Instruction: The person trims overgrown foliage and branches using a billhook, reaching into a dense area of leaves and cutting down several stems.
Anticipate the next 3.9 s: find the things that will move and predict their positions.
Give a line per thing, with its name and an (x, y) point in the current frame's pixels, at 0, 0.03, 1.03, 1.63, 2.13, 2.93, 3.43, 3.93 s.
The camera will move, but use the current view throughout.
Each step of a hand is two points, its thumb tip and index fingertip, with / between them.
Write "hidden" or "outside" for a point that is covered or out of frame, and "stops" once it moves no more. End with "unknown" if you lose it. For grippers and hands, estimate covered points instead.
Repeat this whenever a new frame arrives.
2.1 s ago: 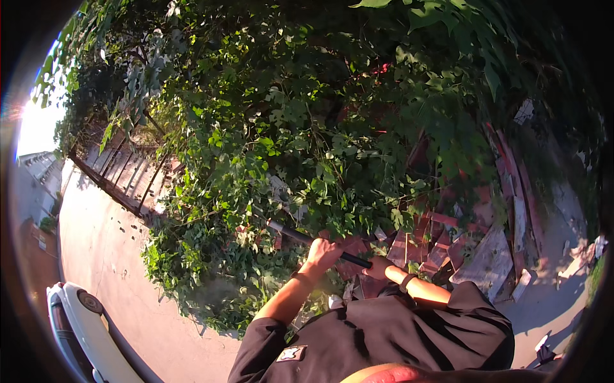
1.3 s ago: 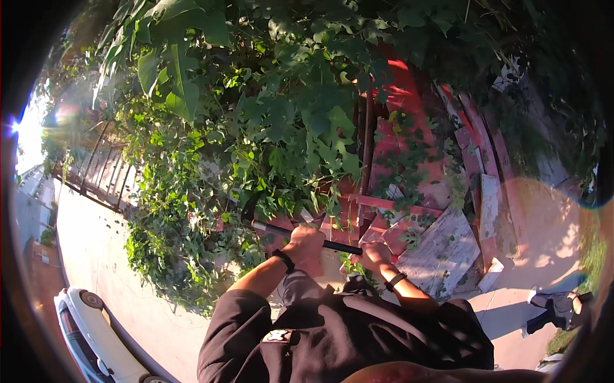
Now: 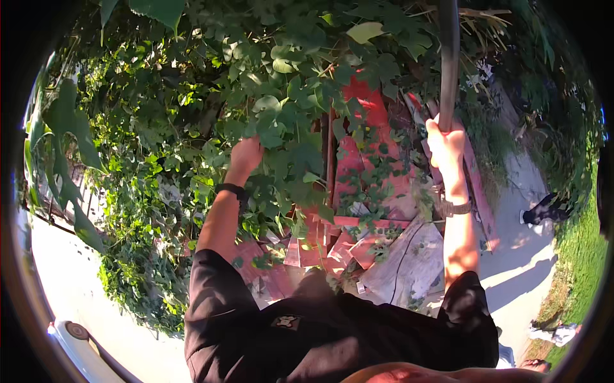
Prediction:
billhook with black and red handle: (449, 53) (451, 42) (417, 219) (395, 185) (340, 121) (387, 120) (376, 114) (350, 174)
leafy vine stem: (273, 120) (272, 120) (245, 153) (292, 107) (242, 95) (257, 156) (209, 270) (249, 304)
left hand: (258, 147)/(253, 144) (256, 148)/(252, 145) (221, 178)/(215, 168) (303, 82)/(275, 87) (246, 126)/(239, 126) (236, 182)/(229, 184) (196, 303)/(182, 298) (247, 300)/(236, 299)
right hand: (424, 126)/(429, 136) (427, 103)/(433, 114) (396, 253)/(399, 259) (394, 229)/(396, 234) (366, 162)/(373, 167) (393, 150)/(399, 163) (380, 154)/(384, 173) (377, 205)/(388, 216)

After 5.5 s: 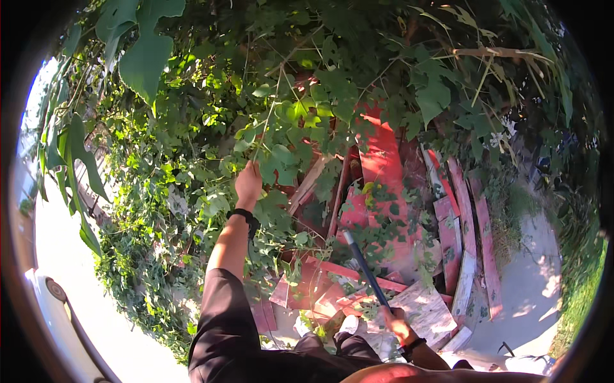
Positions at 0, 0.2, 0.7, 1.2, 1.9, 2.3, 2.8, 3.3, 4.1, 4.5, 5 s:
billhook with black and red handle: (366, 268) (333, 167) (395, 188) (394, 177) (429, 322) (405, 304) (339, 330) (347, 355) outside outside outside
thin leafy branch: (272, 110) (269, 139) (337, 190) (342, 189) (324, 223) (227, 264) outside outside outside stops
left hand: (256, 163)/(253, 169) (251, 182)/(247, 186) (313, 210)/(305, 207) (312, 217)/(304, 221) (308, 244)/(300, 248) (226, 295)/(219, 296) outside outside outside outside outside
right hand: (380, 310)/(382, 318) (368, 226)/(373, 240) (392, 226)/(389, 243) (399, 220)/(397, 239) (415, 344)/(400, 356) (395, 341)/(397, 350) (365, 359)/(374, 357) (378, 382)/(382, 380) outside outside outside

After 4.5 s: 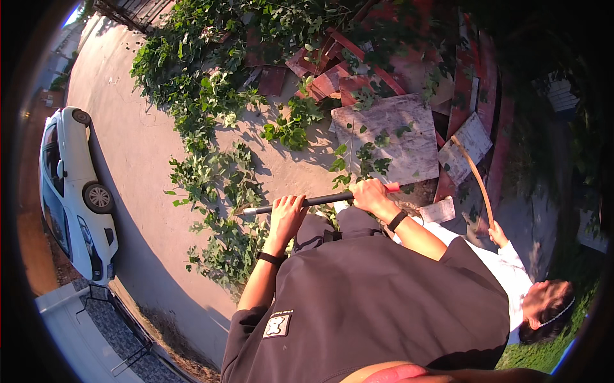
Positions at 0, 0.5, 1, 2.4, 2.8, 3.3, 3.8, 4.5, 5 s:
billhook with black and red handle: (312, 201) (328, 226) (394, 209) (479, 207) (479, 193) (464, 121) (483, 87) (471, 55) (480, 27)
left hand: (306, 209)/(302, 196) (322, 232)/(320, 224) (395, 216)/(393, 206) (448, 225)/(448, 219) (443, 211)/(442, 205) (404, 143)/(403, 138) (396, 107)/(394, 103) (411, 75)/(409, 72) (446, 12)/(446, 6)
right hand: (357, 195)/(357, 193) (370, 225)/(373, 218) (430, 213)/(430, 209) (500, 225)/(499, 223) (497, 221)/(498, 221) (490, 152)/(492, 154) (507, 124)/(509, 127) (491, 89)/(493, 94) (489, 59)/(492, 62)

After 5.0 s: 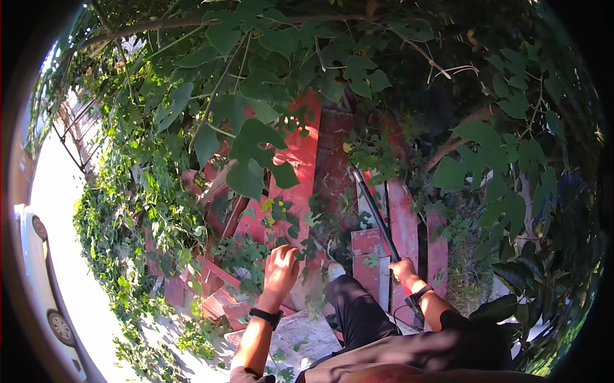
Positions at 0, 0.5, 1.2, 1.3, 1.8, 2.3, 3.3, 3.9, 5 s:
billhook with black and red handle: (376, 213) (390, 185) (337, 66) (332, 76) (318, 92) (347, 77) (347, 65) outside (377, 21)
long woody branch with leaves: (206, 21) (206, 21) (226, 35) (228, 61) (216, 77) (244, 98) (219, 52) (207, 30) (207, 30)
left hand: (296, 262)/(296, 250) (298, 68)/(292, 47) (225, 135)/(221, 107) (235, 142)/(230, 111) (188, 81)/(176, 63) (200, 129)/(190, 134) (215, 216)/(182, 146) (265, 344)/(263, 339) (272, 341)/(272, 338)
right hand: (389, 265)/(392, 270) (382, 249)/(387, 254) (339, 129)/(349, 133) (333, 140)/(341, 143) (312, 151)/(318, 156) (350, 132)/(357, 136) (327, 126)/(341, 131) (379, 4)/(385, 15) (346, 57)/(358, 67)

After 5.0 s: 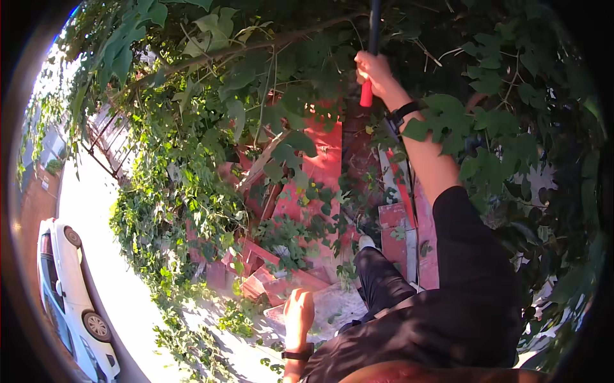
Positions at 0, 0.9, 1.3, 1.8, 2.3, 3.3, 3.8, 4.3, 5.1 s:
billhook with black and red handle: (374, 24) (321, 91) (330, 91) (258, 256) (279, 346) (460, 27) (349, 78) (359, 59) (367, 71)
long woody branch with leaves: (235, 50) (233, 81) (217, 69) (217, 69) (217, 69) (217, 69) (340, 120) (274, 105) (335, 126)
left hand: (308, 297)/(308, 295) (313, 303)/(313, 301) (299, 327)/(300, 326) (283, 366)/(282, 365) (306, 336)/(298, 336) (353, 269)/(350, 267) (347, 272)/(346, 270) (336, 299)/(335, 298) (339, 319)/(337, 318)
right hand: (354, 57)/(364, 64) (331, 139)/(337, 143) (329, 168)/(334, 172) (321, 270)/(319, 264) (330, 314)/(328, 310) (425, 56)/(438, 72) (353, 135)/(363, 138) (366, 125)/(376, 134) (379, 119)/(389, 123)

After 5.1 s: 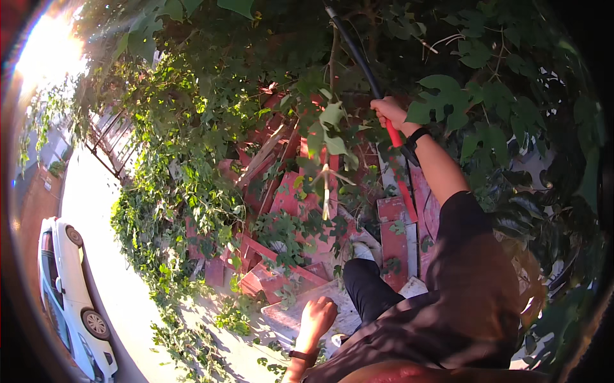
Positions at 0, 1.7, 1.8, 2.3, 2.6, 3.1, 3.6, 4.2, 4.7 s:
billhook with black and red handle: (359, 57) (379, 17) outside (369, 72) (360, 77) (374, 93) (357, 82) outside (363, 59)
long woody branch with leaves: (329, 110) (310, 104) (314, 99) (358, 84) (328, 116) (369, 117) (326, 120) (314, 89) (340, 90)
left hand: (334, 309)/(332, 309) (302, 199)/(296, 192) (298, 196)/(296, 192) (296, 210)/(293, 201) (291, 206)/(282, 198) (311, 212)/(303, 206) (305, 236)/(300, 232) (296, 244)/(292, 244) (302, 262)/(299, 261)
right hand: (373, 103)/(383, 107) (375, 51)/(386, 60) (380, 1)/(395, 14) (384, 114)/(391, 117) (370, 121)/(377, 123) (377, 140)/(381, 144) (366, 124)/(374, 134) outside/(378, 5) (363, 112)/(372, 116)

